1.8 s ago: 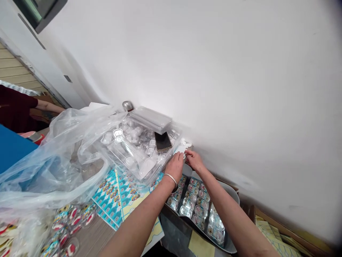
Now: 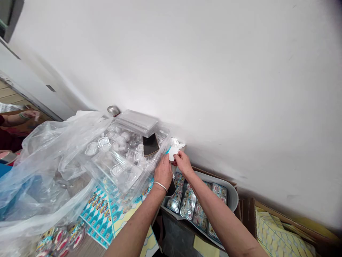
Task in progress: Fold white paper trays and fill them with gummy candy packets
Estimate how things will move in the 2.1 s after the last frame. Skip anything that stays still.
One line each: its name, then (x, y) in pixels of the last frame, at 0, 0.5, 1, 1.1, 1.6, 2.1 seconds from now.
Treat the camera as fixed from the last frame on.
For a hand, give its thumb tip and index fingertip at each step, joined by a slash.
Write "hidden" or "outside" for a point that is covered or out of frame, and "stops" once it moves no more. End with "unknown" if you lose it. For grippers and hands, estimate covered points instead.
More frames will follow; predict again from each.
left hand: (168, 164)/(169, 154) (169, 163)/(171, 159) (167, 161)/(171, 156) (170, 162)/(173, 157) (174, 163)/(178, 159) (179, 169)/(184, 164)
right hand: (174, 156)/(175, 158) (179, 152)/(177, 159) (178, 144)/(176, 144) (177, 145)/(176, 144) (176, 148)/(175, 142) (176, 147)/(176, 146)

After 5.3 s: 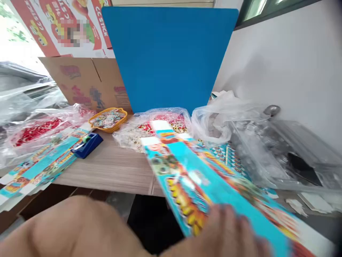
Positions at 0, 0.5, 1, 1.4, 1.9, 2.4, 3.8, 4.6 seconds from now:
stack of flat printed paper tray blanks: hidden hidden (147, 178) (154, 178) (150, 180) (152, 175) (142, 181) (149, 173)

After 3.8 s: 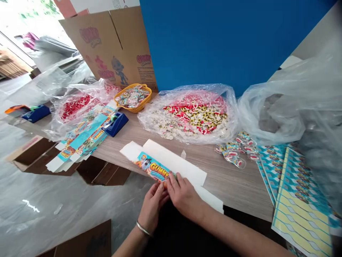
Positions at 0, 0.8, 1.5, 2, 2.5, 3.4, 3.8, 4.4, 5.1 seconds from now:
stack of flat printed paper tray blanks: (168, 171) (178, 167) (188, 168) (188, 163) (188, 164) (186, 160) (189, 160) (187, 164) (165, 142)
left hand: (164, 183)/(166, 184) (173, 166)/(174, 165) (168, 181)/(175, 175) (173, 160)/(181, 157) (175, 182)/(186, 163) (184, 166)/(190, 155) (188, 168)/(189, 155) (167, 172)/(176, 181) (158, 139)/(154, 131)
right hand: (171, 189)/(166, 178) (202, 188)/(193, 179) (202, 191)/(192, 181) (204, 172)/(192, 160) (192, 186)/(191, 163) (186, 161)/(183, 151) (188, 159)/(186, 150) (203, 155)/(206, 147) (184, 139)/(181, 135)

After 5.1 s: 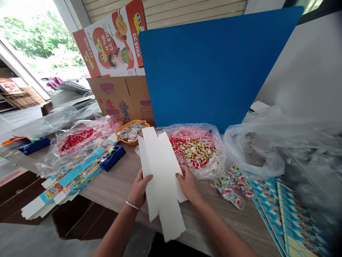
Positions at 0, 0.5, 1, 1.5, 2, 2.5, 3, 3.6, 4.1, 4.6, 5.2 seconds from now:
stack of flat printed paper tray blanks: (161, 178) (149, 167) (146, 168) (141, 200) (146, 158) stops
white paper tray: hidden hidden hidden (158, 160) (189, 194) (185, 189) (182, 180) (182, 181) (182, 180) (180, 180) (178, 177)
left hand: (154, 175)/(151, 166) (142, 157)/(142, 154) (141, 152)/(143, 152) (140, 163)/(138, 156) (165, 206)/(171, 193) (172, 219)/(179, 223) (183, 211)/(181, 215) (182, 212)/(181, 219) (186, 213)/(187, 216) (182, 212)/(183, 219) (180, 214)/(186, 210)
right hand: (179, 174)/(177, 170) (162, 162)/(163, 156) (156, 161)/(157, 151) (177, 167)/(177, 155) (225, 211)/(213, 196) (210, 217)/(197, 217) (196, 211)/(197, 215) (191, 213)/(192, 215) (194, 217)/(184, 203) (200, 255)/(188, 218) (195, 221)/(188, 219)

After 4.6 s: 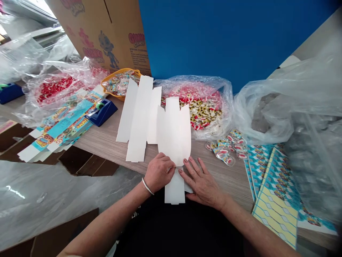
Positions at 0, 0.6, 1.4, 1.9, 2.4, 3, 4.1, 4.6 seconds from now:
white paper tray: (175, 139) (173, 137) (173, 137) (170, 137) (167, 135) (176, 133) (175, 137) (174, 138)
left hand: (173, 166)/(174, 171) (172, 168)/(178, 164) (168, 171)/(175, 165) (163, 170)/(173, 159) (166, 167)/(164, 151) (167, 170)/(171, 172) (166, 169)/(168, 162) (164, 171)/(167, 167)
right hand: (185, 194)/(179, 171) (186, 173)/(178, 172) (185, 177)/(180, 175) (184, 174)/(178, 174) (181, 165)/(178, 155) (177, 173)/(175, 175) (172, 171)/(173, 172) (175, 173)/(175, 171)

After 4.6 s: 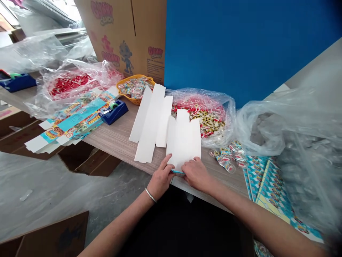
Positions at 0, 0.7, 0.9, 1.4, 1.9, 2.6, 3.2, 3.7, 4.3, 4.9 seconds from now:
white paper tray: (183, 142) (209, 172) (209, 180) (196, 193) (195, 189) (194, 160) (191, 149) (188, 145) stops
left hand: (172, 172)/(176, 168) (161, 161)/(165, 154) (168, 156)/(173, 150) (170, 158)/(171, 150) (170, 156)/(172, 150) (180, 122)/(179, 116) (178, 174)/(181, 175) (188, 172)/(185, 175) (186, 168)/(185, 172) (184, 169)/(185, 173)
right hand: (182, 175)/(182, 174) (199, 156)/(201, 141) (217, 156)/(219, 155) (175, 166)/(173, 163) (170, 164)/(163, 159) (207, 156)/(203, 158) (209, 172)/(201, 170) (193, 171)/(193, 175) (199, 178)/(189, 167) (198, 181)/(188, 171)

